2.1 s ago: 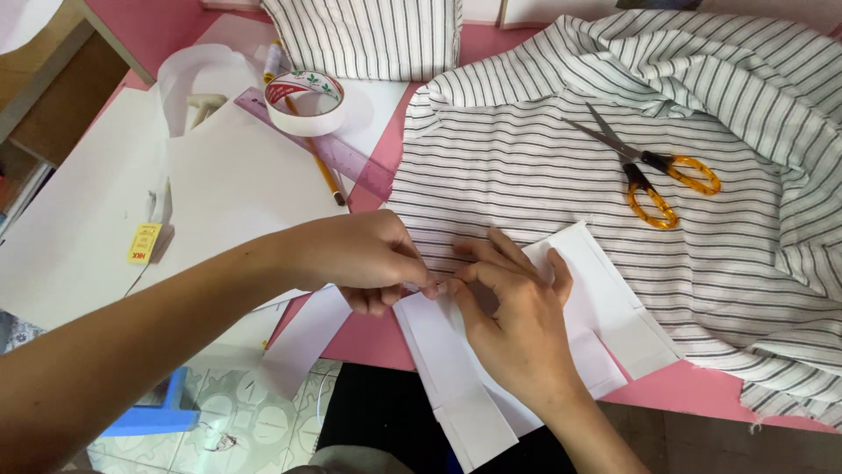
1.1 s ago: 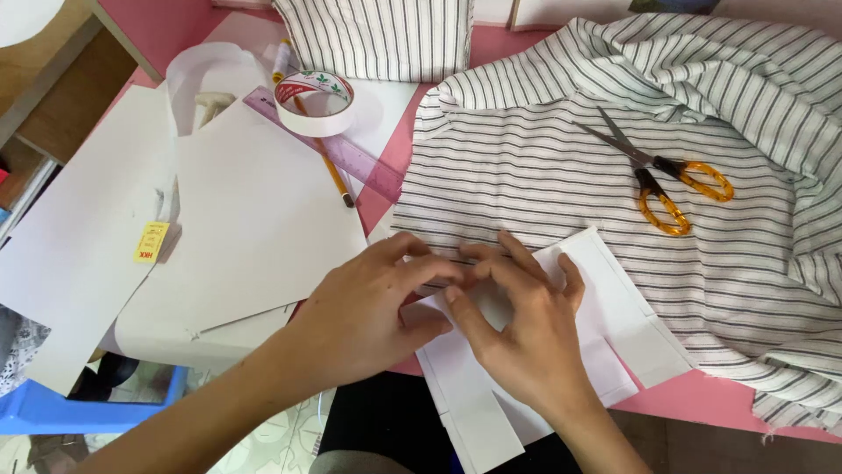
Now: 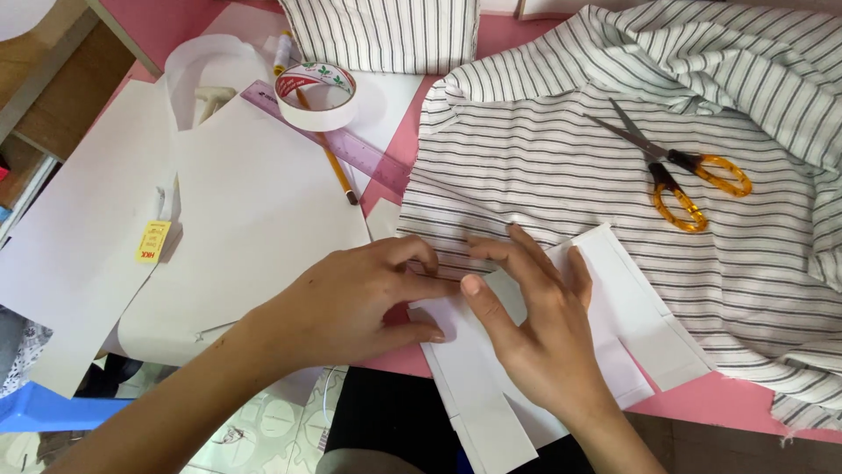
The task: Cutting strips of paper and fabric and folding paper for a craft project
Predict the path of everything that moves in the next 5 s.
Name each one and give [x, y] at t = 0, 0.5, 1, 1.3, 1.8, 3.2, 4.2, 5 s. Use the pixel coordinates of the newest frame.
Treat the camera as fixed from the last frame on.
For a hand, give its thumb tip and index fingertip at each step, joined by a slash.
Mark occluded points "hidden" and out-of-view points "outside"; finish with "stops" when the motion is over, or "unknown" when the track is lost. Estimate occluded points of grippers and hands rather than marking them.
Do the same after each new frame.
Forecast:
white paper pattern piece with slits: [553, 342] [553, 343] [554, 347] [556, 347] [630, 352] [584, 250] [588, 262] [578, 258]
left hand: [443, 335]/[461, 300] [446, 369]/[443, 306] [425, 394]/[412, 340] [415, 331]/[410, 312] [491, 280]/[497, 285] [527, 122]/[536, 167] [496, 86]/[482, 96] [535, 135]/[531, 160]
right hand: [466, 282]/[466, 254] [467, 278]/[470, 253] [463, 281]/[473, 254] [463, 298]/[454, 280] [524, 276]/[520, 272] [569, 163]/[562, 177] [563, 174]/[556, 174] [569, 163]/[551, 164]

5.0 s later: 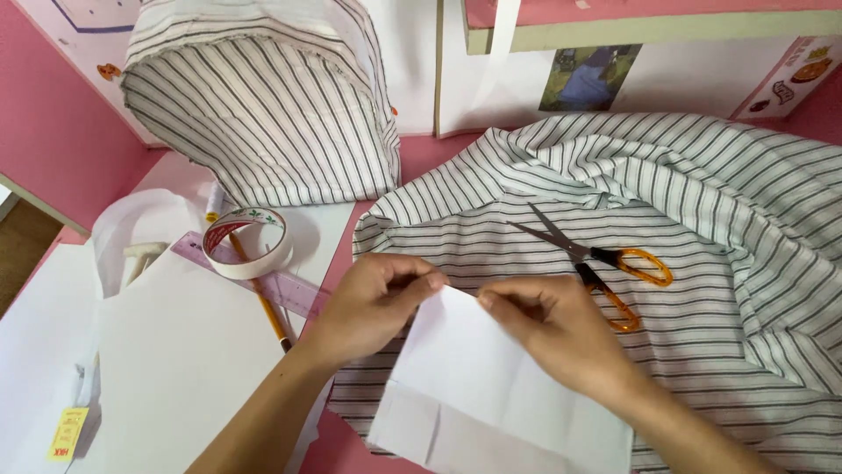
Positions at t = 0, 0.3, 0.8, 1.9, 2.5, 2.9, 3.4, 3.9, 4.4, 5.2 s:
white paper pattern piece with slits: [507, 402] [493, 369] [478, 327] [417, 255] [423, 263] [423, 263] [441, 354] [457, 396] [509, 401] [475, 365]
orange-handled scissors: [589, 259] [589, 259] [603, 260] [541, 248] [541, 241] [540, 237] [580, 212] [496, 294] [508, 281] [501, 312]
left hand: [445, 278]/[447, 300] [426, 263]/[429, 260] [396, 242]/[392, 229] [305, 193]/[298, 193] [317, 198]/[309, 196] [317, 198]/[309, 196] [379, 240]/[359, 193] [434, 277]/[442, 236] [468, 329]/[459, 277] [430, 277]/[406, 222]
right hand: [482, 301]/[468, 298] [596, 255]/[588, 228] [620, 295]/[600, 235] [532, 266]/[524, 231] [528, 260]/[512, 232] [528, 256]/[509, 239] [571, 223]/[556, 211] [477, 334]/[475, 286] [485, 333]/[483, 279] [495, 339]/[458, 292]

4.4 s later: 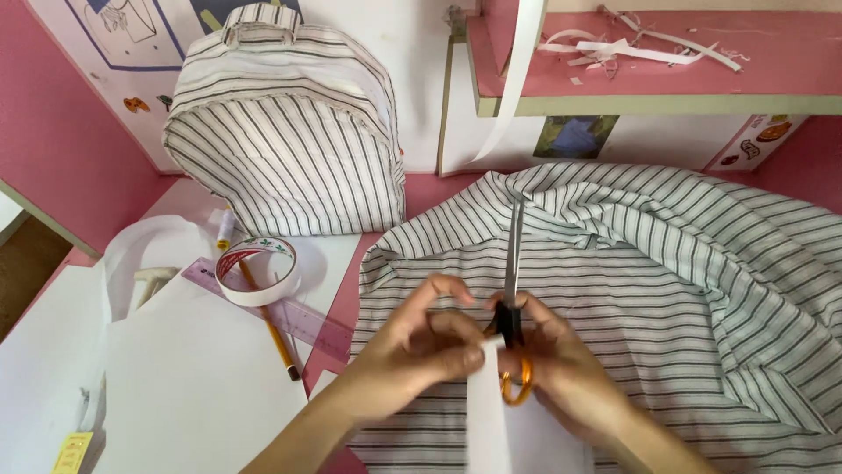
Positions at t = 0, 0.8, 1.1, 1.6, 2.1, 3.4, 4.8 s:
white paper pattern piece with slits: [513, 428] [483, 392] [475, 392] [416, 398] [397, 400] stops
orange-handled scissors: [508, 313] [500, 343] [493, 337] [507, 304] [491, 308] [488, 305] [479, 319]
left hand: [479, 359]/[469, 310] [443, 309]/[419, 258] [438, 308]/[408, 252] [395, 276]/[381, 243] [444, 309]/[436, 287] [415, 277]/[413, 269] [429, 291]/[434, 292]
right hand: [489, 363]/[487, 311] [501, 369]/[466, 323] [492, 371]/[460, 323] [525, 340]/[506, 283] [513, 346]/[499, 289] [505, 333]/[496, 286] [496, 337]/[484, 299]

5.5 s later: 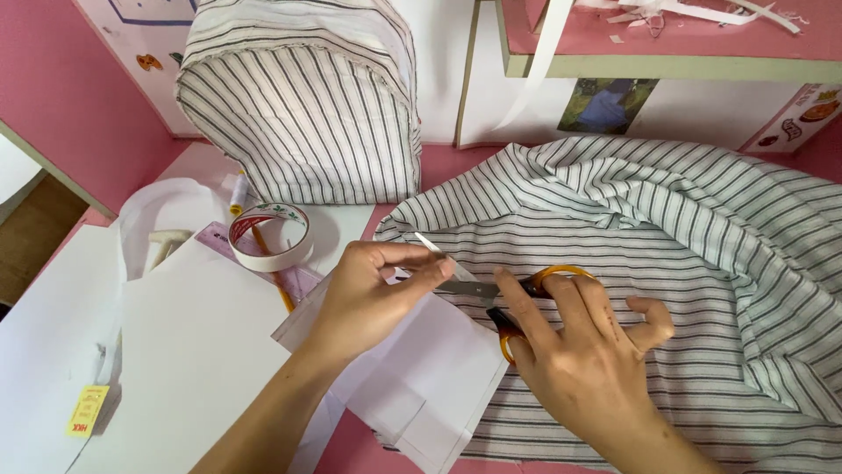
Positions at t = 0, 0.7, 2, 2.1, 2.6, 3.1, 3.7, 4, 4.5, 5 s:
orange-handled scissors: [500, 294] [487, 302] [506, 289] [511, 283] [523, 276] [536, 269] [546, 260] [554, 256] [545, 261] [546, 254]
left hand: [453, 264]/[455, 268] [425, 278]/[429, 292] [379, 240]/[391, 257] [377, 242]/[367, 267] [390, 317]/[387, 329] [392, 318]/[390, 332] [383, 309]/[389, 314] [407, 270]/[412, 282] [586, 179]/[589, 196] outside
right hand: [529, 315]/[506, 277] [505, 322]/[490, 282] [520, 321]/[515, 273] [526, 315]/[519, 268] [531, 309]/[529, 261] [539, 307]/[542, 254] [552, 294]/[557, 245] [553, 293]/[563, 239] [539, 304]/[555, 239] [543, 290]/[562, 238]

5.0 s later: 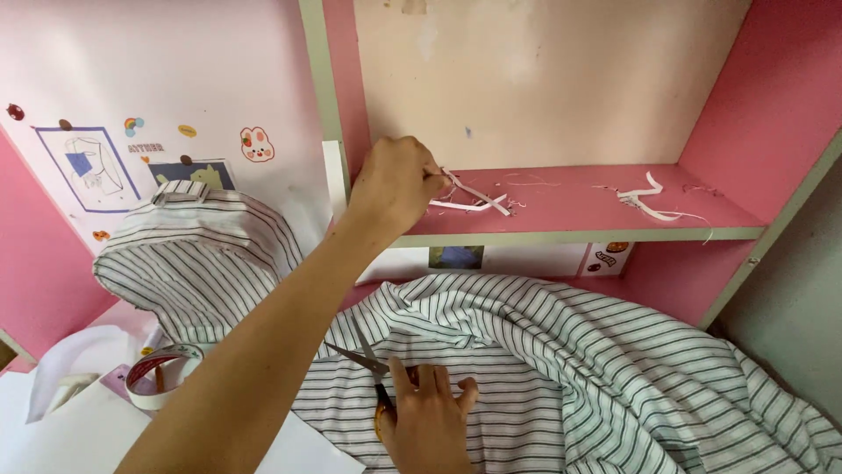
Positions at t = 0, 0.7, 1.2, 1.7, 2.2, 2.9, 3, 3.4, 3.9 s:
orange-handled scissors: [383, 375] [378, 379] [378, 376] [378, 376] [378, 376] [378, 374] [377, 375] [394, 366] [432, 349]
left hand: [441, 179]/[441, 191] [471, 153]/[444, 192] [446, 167]/[470, 162] [442, 170]/[469, 169] [421, 190]/[455, 164] [436, 158]/[460, 131] [443, 136]/[455, 142] [504, 254]/[503, 250] [289, 390]/[309, 378]
right hand: [383, 409]/[394, 360] [379, 408]/[385, 360] [378, 408]/[387, 360] [381, 409]/[388, 361] [381, 408]/[388, 361] [380, 408]/[389, 359] [380, 410]/[388, 361] [401, 388]/[397, 349] [423, 379]/[446, 333]

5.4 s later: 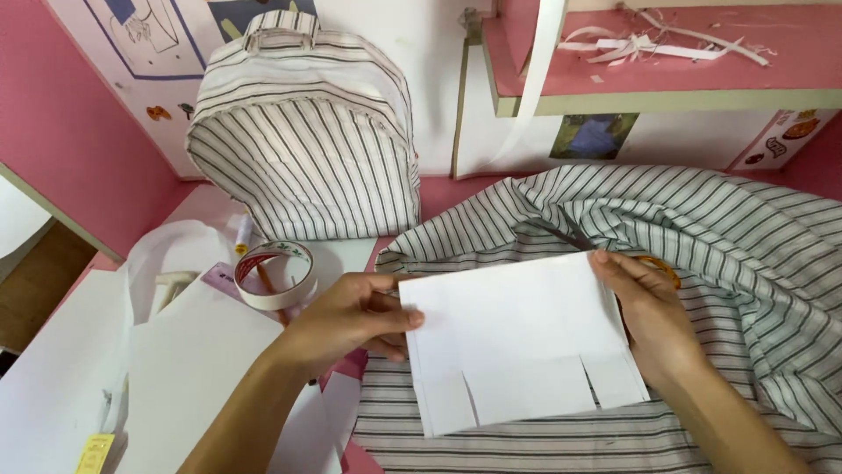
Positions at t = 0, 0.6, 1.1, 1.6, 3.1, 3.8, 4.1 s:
white paper pattern piece with slits: [520, 342] [496, 286] [488, 349] [471, 342] stops
orange-handled scissors: [599, 253] [599, 253] [607, 262] [614, 273] [578, 315] [560, 330] [558, 329]
long white tape strip: [537, 72] [537, 72] [537, 72] [537, 72] [560, 103] stops
left hand: [425, 321]/[409, 321] [412, 309]/[421, 267] [407, 338]/[407, 249] [431, 279]/[443, 270] [545, 238]/[524, 190] [547, 244]/[519, 197] [546, 245]/[510, 199]
right hand: [596, 259]/[587, 249] [554, 292]/[548, 269] [611, 276]/[626, 247] [614, 290]/[622, 251] [570, 345]/[543, 308] [553, 370]/[547, 303] [551, 369]/[544, 299]

